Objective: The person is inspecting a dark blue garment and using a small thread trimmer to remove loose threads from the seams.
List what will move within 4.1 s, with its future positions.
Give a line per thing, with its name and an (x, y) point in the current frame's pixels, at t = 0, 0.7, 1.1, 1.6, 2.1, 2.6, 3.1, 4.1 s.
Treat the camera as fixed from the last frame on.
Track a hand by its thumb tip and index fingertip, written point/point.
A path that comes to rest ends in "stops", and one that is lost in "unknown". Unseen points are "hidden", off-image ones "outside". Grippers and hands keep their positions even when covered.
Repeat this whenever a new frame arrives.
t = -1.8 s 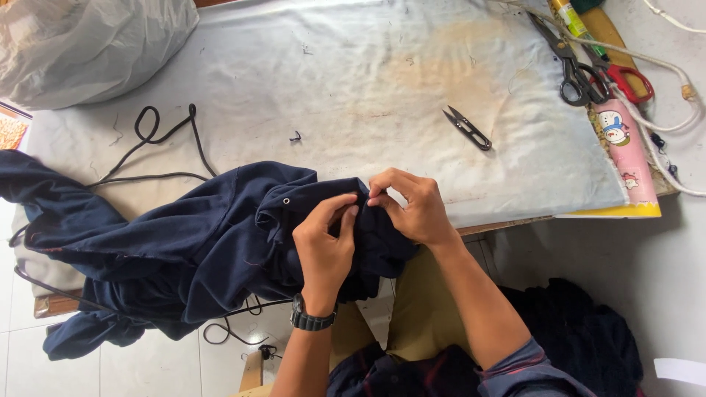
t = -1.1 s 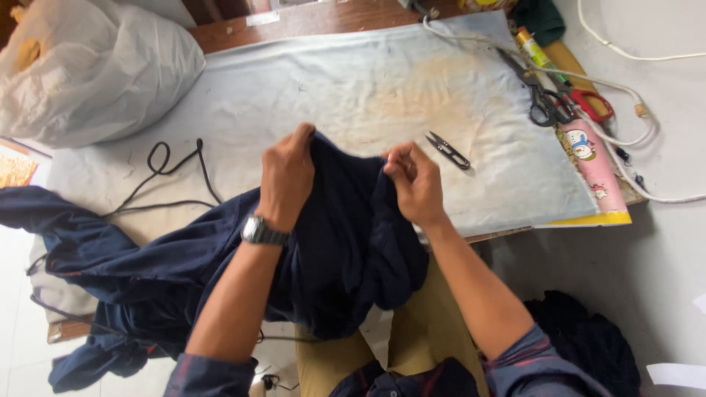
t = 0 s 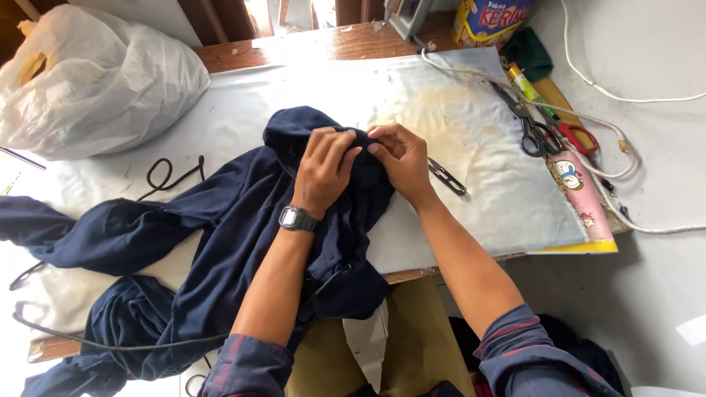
left hand: (363, 148)/(358, 136) (361, 163)/(363, 155) (360, 165)/(361, 161) (358, 161)/(358, 148) (356, 159)/(353, 144) (351, 161)/(358, 149) (348, 160)/(350, 154) (351, 163)/(354, 157)
right hand: (367, 146)/(371, 135) (362, 169)/(362, 149) (361, 165)/(357, 152) (360, 168)/(362, 147) (361, 166)/(363, 154) (356, 165)/(361, 155) (354, 162)/(352, 152) (354, 160)/(352, 153)

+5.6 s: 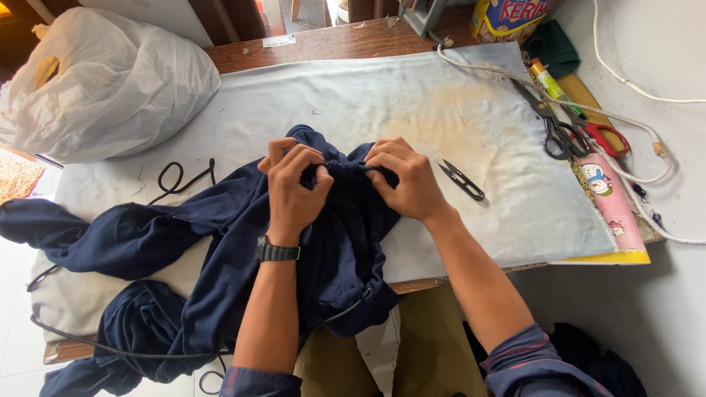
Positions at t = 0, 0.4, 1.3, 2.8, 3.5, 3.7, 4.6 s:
left hand: (322, 170)/(324, 170) (300, 164)/(302, 163) (354, 177)/(360, 175) (359, 172)/(367, 163) (364, 175)/(369, 168) (360, 175)/(364, 174) (373, 181)/(367, 170)
right hand: (366, 171)/(367, 168) (398, 163)/(393, 161) (351, 184)/(362, 186) (374, 175)/(373, 171) (365, 171)/(357, 162) (368, 170)/(358, 168) (372, 175)/(371, 166)

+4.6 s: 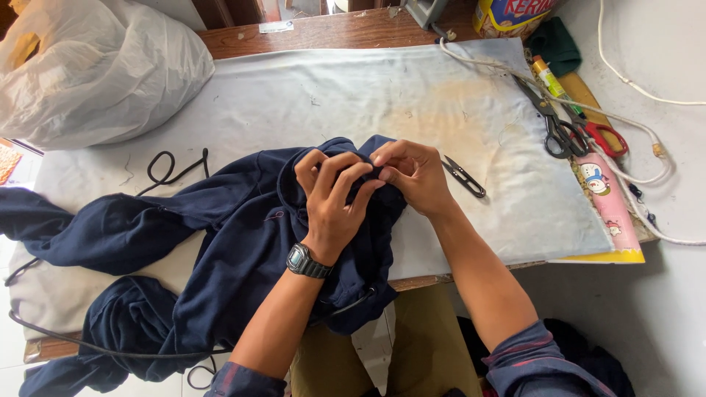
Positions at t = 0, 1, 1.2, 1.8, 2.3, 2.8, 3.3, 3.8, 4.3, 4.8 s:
left hand: (379, 175)/(373, 164) (359, 168)/(365, 165) (351, 162)/(353, 160) (348, 160)/(355, 150) (338, 159)/(343, 161) (361, 171)/(363, 170) (361, 174)/(358, 177) (357, 170)/(357, 172) (362, 181)/(358, 155) (364, 182)/(356, 161)
right hand: (376, 169)/(375, 160) (368, 173)/(358, 158) (371, 170)/(362, 158) (382, 171)/(377, 164) (373, 179)/(371, 175) (372, 172)/(372, 171) (365, 175)/(366, 167) (361, 169)/(364, 169) (357, 174)/(365, 152) (363, 174)/(366, 160)

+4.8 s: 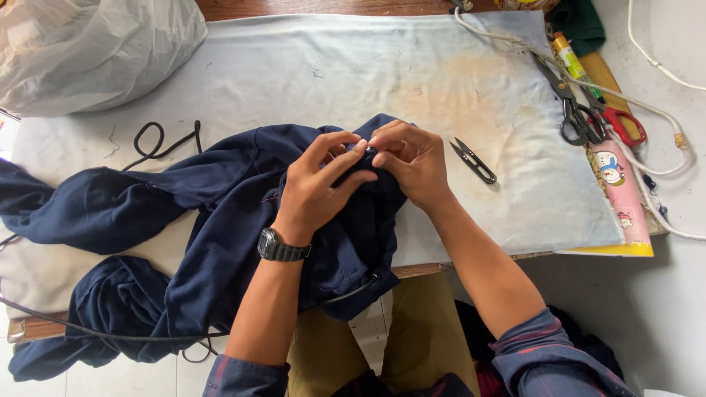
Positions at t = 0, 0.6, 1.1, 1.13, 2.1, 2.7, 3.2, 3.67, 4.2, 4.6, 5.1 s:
left hand: (374, 165)/(366, 142) (371, 165)/(370, 144) (369, 165)/(363, 149) (368, 165)/(361, 149) (361, 163)/(362, 164) (361, 157)/(362, 154) (355, 151)/(356, 150) (359, 155)/(359, 147) (338, 137)/(345, 138) (348, 157)/(351, 159) (352, 162)/(351, 177)
right hand: (371, 156)/(374, 141) (371, 155)/(371, 141) (369, 159)/(371, 145) (368, 163)/(369, 145) (360, 168)/(369, 163) (365, 159)/(371, 151) (353, 162)/(358, 149) (360, 151)/(365, 149) (352, 160)/(355, 158) (355, 168)/(354, 160) (361, 167)/(360, 162)

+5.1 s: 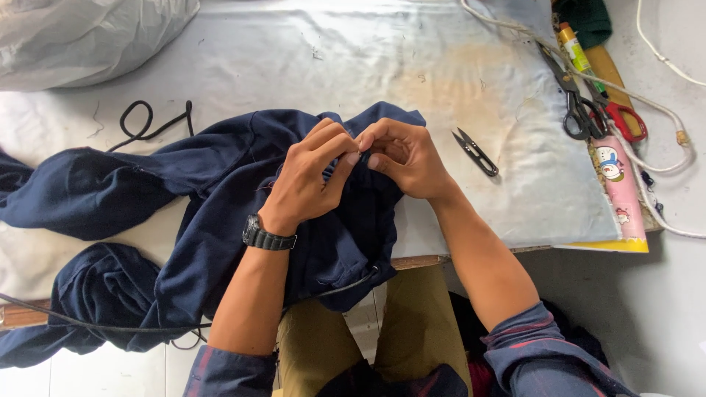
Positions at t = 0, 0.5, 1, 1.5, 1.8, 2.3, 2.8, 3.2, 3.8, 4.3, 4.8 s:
left hand: (358, 150)/(355, 166) (358, 152)/(347, 174) (359, 152)/(346, 175) (370, 152)/(358, 156) (361, 146)/(353, 168) (346, 133)/(346, 146) (342, 128)/(344, 143) (339, 127)/(342, 127) (360, 141)/(358, 130) (368, 152)/(362, 144) (370, 157)/(368, 140)
right hand: (365, 156)/(363, 150) (368, 166)/(358, 150) (368, 155)/(362, 151) (370, 152)/(366, 143) (357, 164)/(362, 153) (364, 156)/(356, 143) (340, 168)/(343, 151) (335, 157)/(335, 147) (356, 143)/(356, 137) (361, 143)/(364, 139) (357, 152)/(369, 138)

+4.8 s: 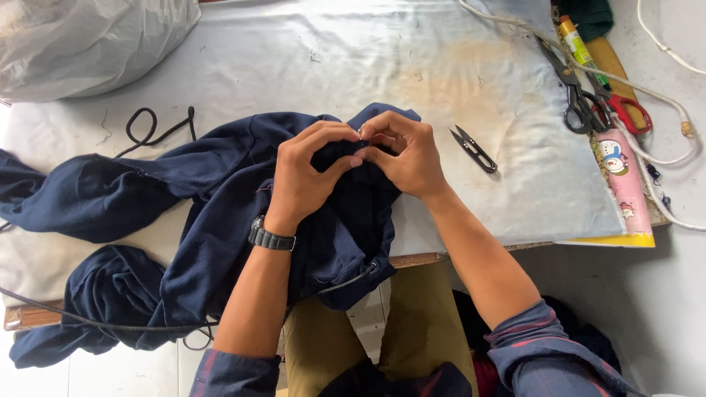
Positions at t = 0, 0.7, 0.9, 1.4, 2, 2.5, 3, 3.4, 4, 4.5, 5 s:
dark blue hoodie: (236, 203) (232, 208) (234, 210) (234, 211) (235, 211) (239, 211) (242, 210) (246, 212) (243, 211) (247, 209) (253, 214)
left hand: (363, 155)/(360, 138) (350, 156)/(356, 149) (351, 155)/(358, 146) (354, 149)/(359, 137) (366, 150)/(371, 143) (376, 158)/(373, 149) (372, 152)/(380, 149) (376, 153)/(381, 146) (372, 153)/(379, 143) (431, 181)/(409, 165) outside
right hand: (352, 151)/(362, 137) (354, 152)/(359, 147) (353, 151)/(359, 146) (352, 145)/(360, 132) (363, 136)/(357, 131) (366, 139)/(364, 140) (364, 137)/(363, 143) (366, 134)/(367, 144) (374, 130)/(378, 141) (372, 131)/(382, 144) (378, 135)/(384, 147)

